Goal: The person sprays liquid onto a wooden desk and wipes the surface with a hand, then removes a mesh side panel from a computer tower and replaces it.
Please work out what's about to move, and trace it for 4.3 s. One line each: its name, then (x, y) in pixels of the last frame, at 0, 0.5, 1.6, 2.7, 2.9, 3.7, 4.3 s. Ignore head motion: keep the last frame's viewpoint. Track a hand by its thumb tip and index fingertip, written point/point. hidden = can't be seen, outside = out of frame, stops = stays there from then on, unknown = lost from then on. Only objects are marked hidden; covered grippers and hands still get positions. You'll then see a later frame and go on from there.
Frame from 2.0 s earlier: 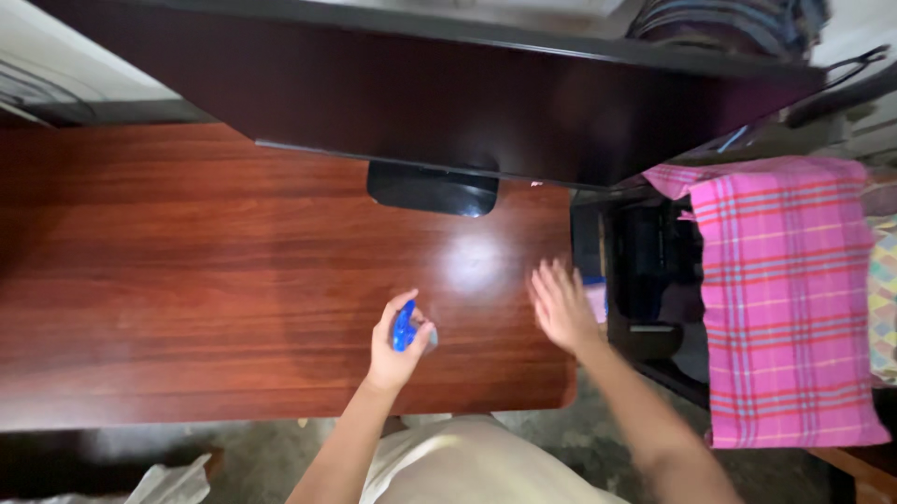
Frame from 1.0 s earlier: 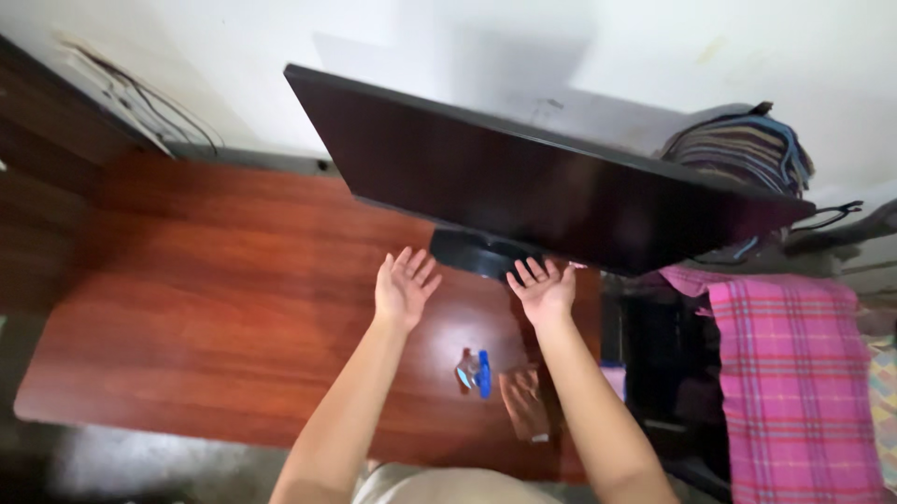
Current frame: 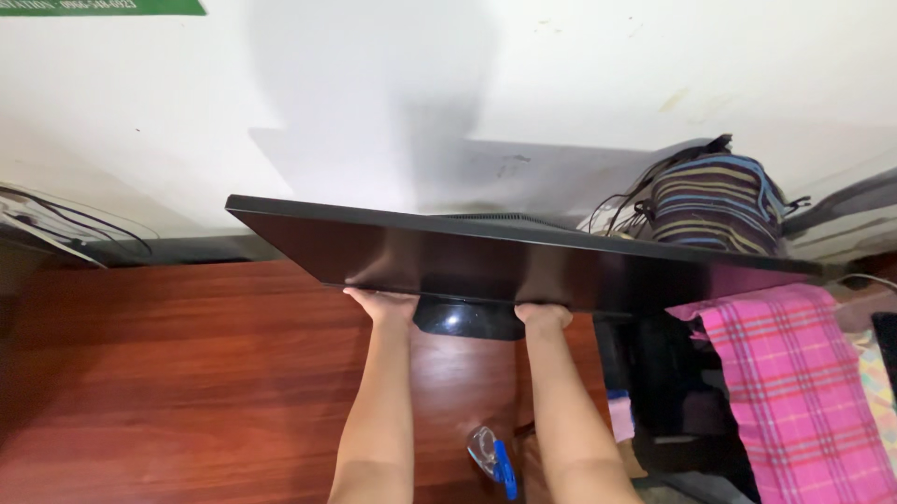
clear spray bottle with blue trigger: (491, 456) (491, 456) (491, 456) (491, 456) (491, 456) (491, 456) (507, 431)
brown cleaning cloth: (530, 465) (530, 465) (530, 465) (530, 465) (530, 465) (530, 465) (549, 460)
black computer monitor: (491, 266) (482, 259) (242, 269) (250, 277) (232, 268) (242, 263) (242, 263)
left hand: (341, 287)/(380, 256) (333, 291)/(374, 260) (107, 326)/(168, 283) (139, 332)/(183, 308) (102, 340)/(123, 329) (278, 410)/(300, 388) (530, 448)/(514, 397)
right hand: (569, 289)/(552, 263) (556, 278)/(539, 255) (371, 267)/(358, 245) (383, 286)/(367, 267) (422, 284)/(408, 269) (383, 434)/(376, 420) (560, 484)/(556, 469)

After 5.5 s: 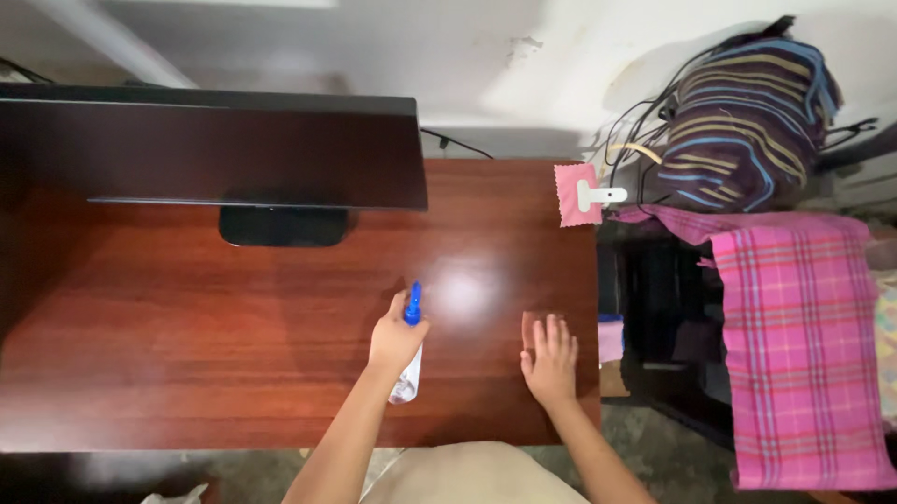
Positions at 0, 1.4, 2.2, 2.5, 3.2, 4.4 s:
clear spray bottle with blue trigger: (409, 350) (385, 308) (334, 315) (315, 322) (282, 315) (306, 340)
brown cleaning cloth: (541, 336) (565, 220) (469, 173) (417, 284) (419, 261) (474, 280)
left hand: (427, 320)/(411, 290) (396, 280)/(379, 250) (338, 285)/(322, 262) (311, 292)/(289, 267) (275, 299)/(252, 274) (308, 321)/(284, 291)
right hand: (525, 354)/(542, 324) (547, 223)/(569, 202) (448, 179)/(457, 150) (413, 302)/(402, 278) (405, 275)/(404, 248) (458, 297)/(464, 268)

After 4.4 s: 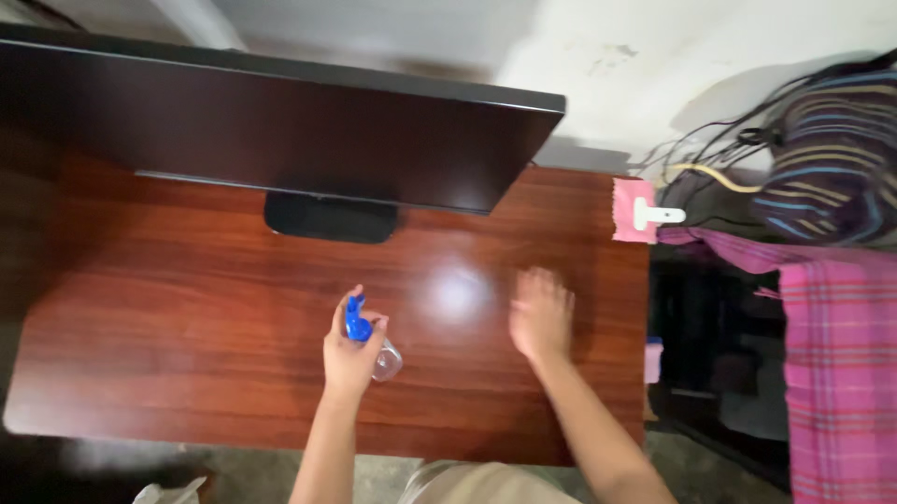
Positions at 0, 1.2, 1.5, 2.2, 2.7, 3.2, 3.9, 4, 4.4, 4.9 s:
clear spray bottle with blue trigger: (371, 340) (362, 314) (384, 299) (433, 272) (498, 266) (526, 249) (585, 252) (584, 257) (570, 267) (558, 268)
brown cleaning cloth: (541, 290) (449, 271) (615, 265) (543, 191) (616, 160) (630, 166) (654, 207) (657, 204) (640, 236) (710, 201)
left hand: (382, 322)/(358, 288) (373, 298)/(347, 265) (396, 287)/(375, 252) (446, 275)/(433, 237) (510, 270)/(500, 229) (538, 255)/(531, 213) (602, 261)/(600, 220) (601, 262)/(598, 220) (584, 268)/(579, 228) (573, 274)/(564, 233)
right hand: (522, 306)/(531, 276) (433, 285)/(423, 251) (586, 266)/(610, 240) (520, 202)/(532, 170) (595, 171)/(614, 147) (608, 168)/(638, 152) (640, 216)/(654, 192) (632, 199)/(655, 177) (634, 250)/(641, 226) (709, 208)/(715, 191)

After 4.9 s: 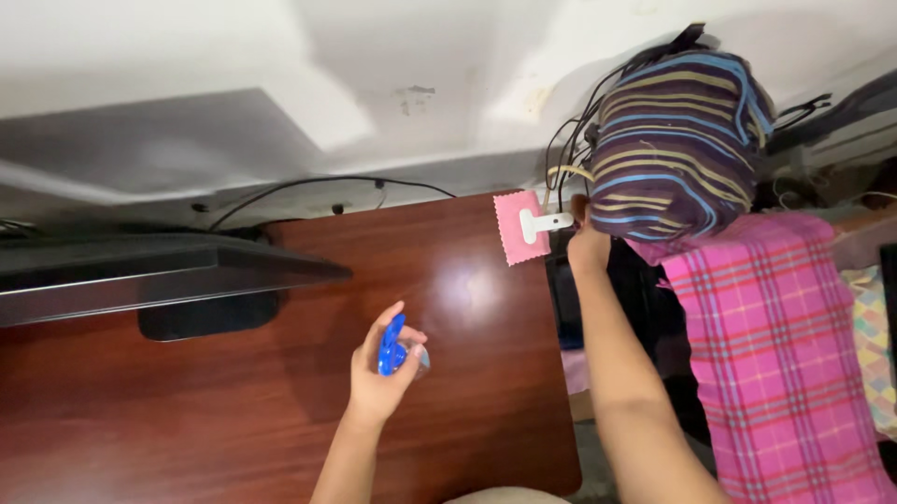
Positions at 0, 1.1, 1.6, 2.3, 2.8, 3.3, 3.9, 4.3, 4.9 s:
clear spray bottle with blue trigger: (401, 351) (379, 500) outside (364, 466) outside outside outside outside outside
brown cleaning cloth: (580, 213) (485, 388) (466, 457) (418, 423) (433, 290) (426, 329) (451, 434) outside outside
left hand: (418, 352)/(400, 311) outside outside outside/(330, 482) outside outside outside outside outside
right hand: (581, 220)/(583, 202) (483, 416)/(469, 390) (472, 480)/(464, 449) (424, 455)/(409, 427) (427, 320)/(421, 291) (415, 340)/(422, 317) (443, 456)/(439, 428) outside outside

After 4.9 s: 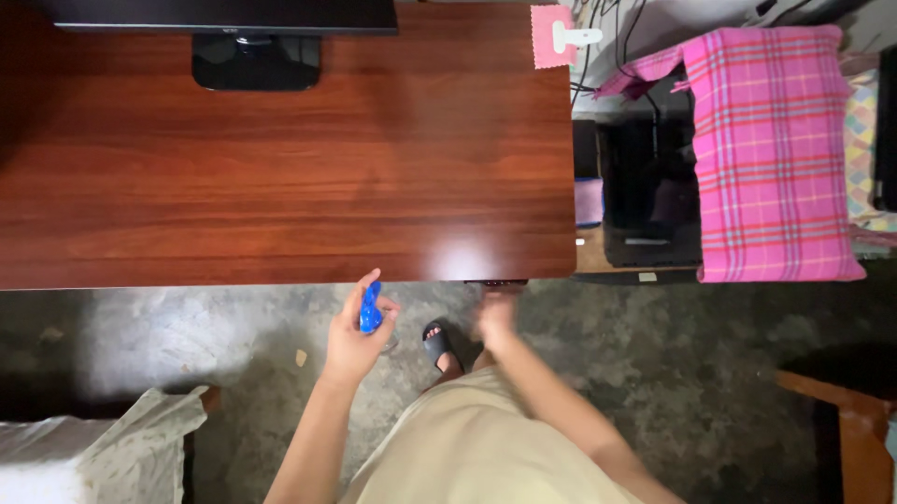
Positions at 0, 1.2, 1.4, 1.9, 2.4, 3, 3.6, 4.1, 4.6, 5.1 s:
clear spray bottle with blue trigger: (373, 311) (585, 278) (586, 273) (568, 266) stops
brown cleaning cloth: (499, 293) (658, 339) (655, 342) (659, 346) (614, 269) (511, 207) (514, 197) (606, 196) (591, 128) (570, 183)
stack of purple and blue cloths: (589, 202) (589, 202) (589, 202) (589, 202) (589, 202) (561, 209) (584, 165) (810, 137) (795, 135) (795, 135)
left hand: (394, 316)/(376, 274) (620, 280)/(607, 253) (619, 273)/(613, 244) (619, 273)/(598, 257) (600, 262)/(598, 248) (495, 199)/(494, 193) (495, 191)/(497, 184) (588, 188)/(585, 179) (555, 157)/(557, 139) (551, 162)/(551, 140)
right hand: (486, 292)/(480, 290) (670, 343)/(673, 333) (669, 346)/(671, 335) (672, 345)/(671, 330) (647, 261)/(625, 246) (562, 201)/(571, 203) (587, 169)/(601, 158) (748, 180)/(787, 155) (593, 128)/(583, 123) (565, 194)/(559, 176)

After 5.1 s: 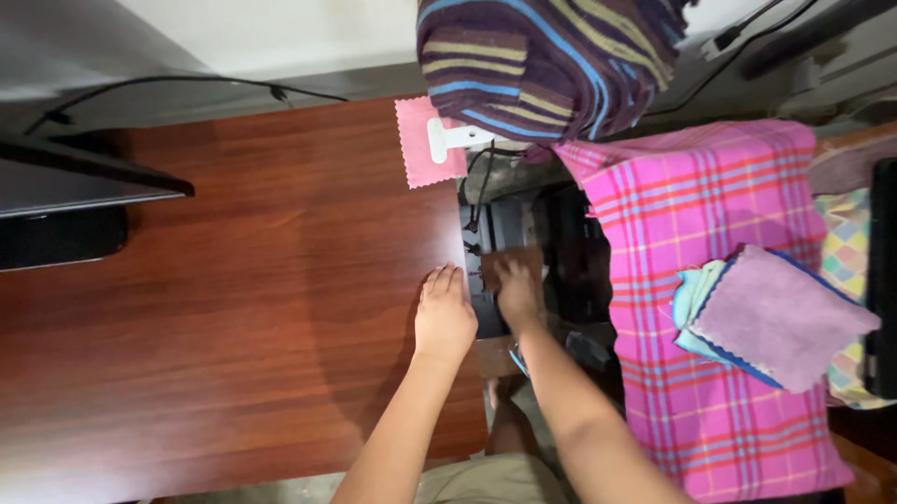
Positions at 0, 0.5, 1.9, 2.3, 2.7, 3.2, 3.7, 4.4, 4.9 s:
brown cleaning cloth: (510, 269) (495, 338) (492, 231) (495, 236) (474, 202) (513, 211) (496, 226) (483, 303) (494, 290)
right hand: (505, 284)/(496, 260) (488, 331)/(477, 329) (498, 236)/(485, 224) (496, 238)/(488, 234) (480, 206)/(471, 196) (509, 222)/(501, 220) (503, 246)/(494, 219) (472, 309)/(474, 300) (494, 310)/(481, 284)

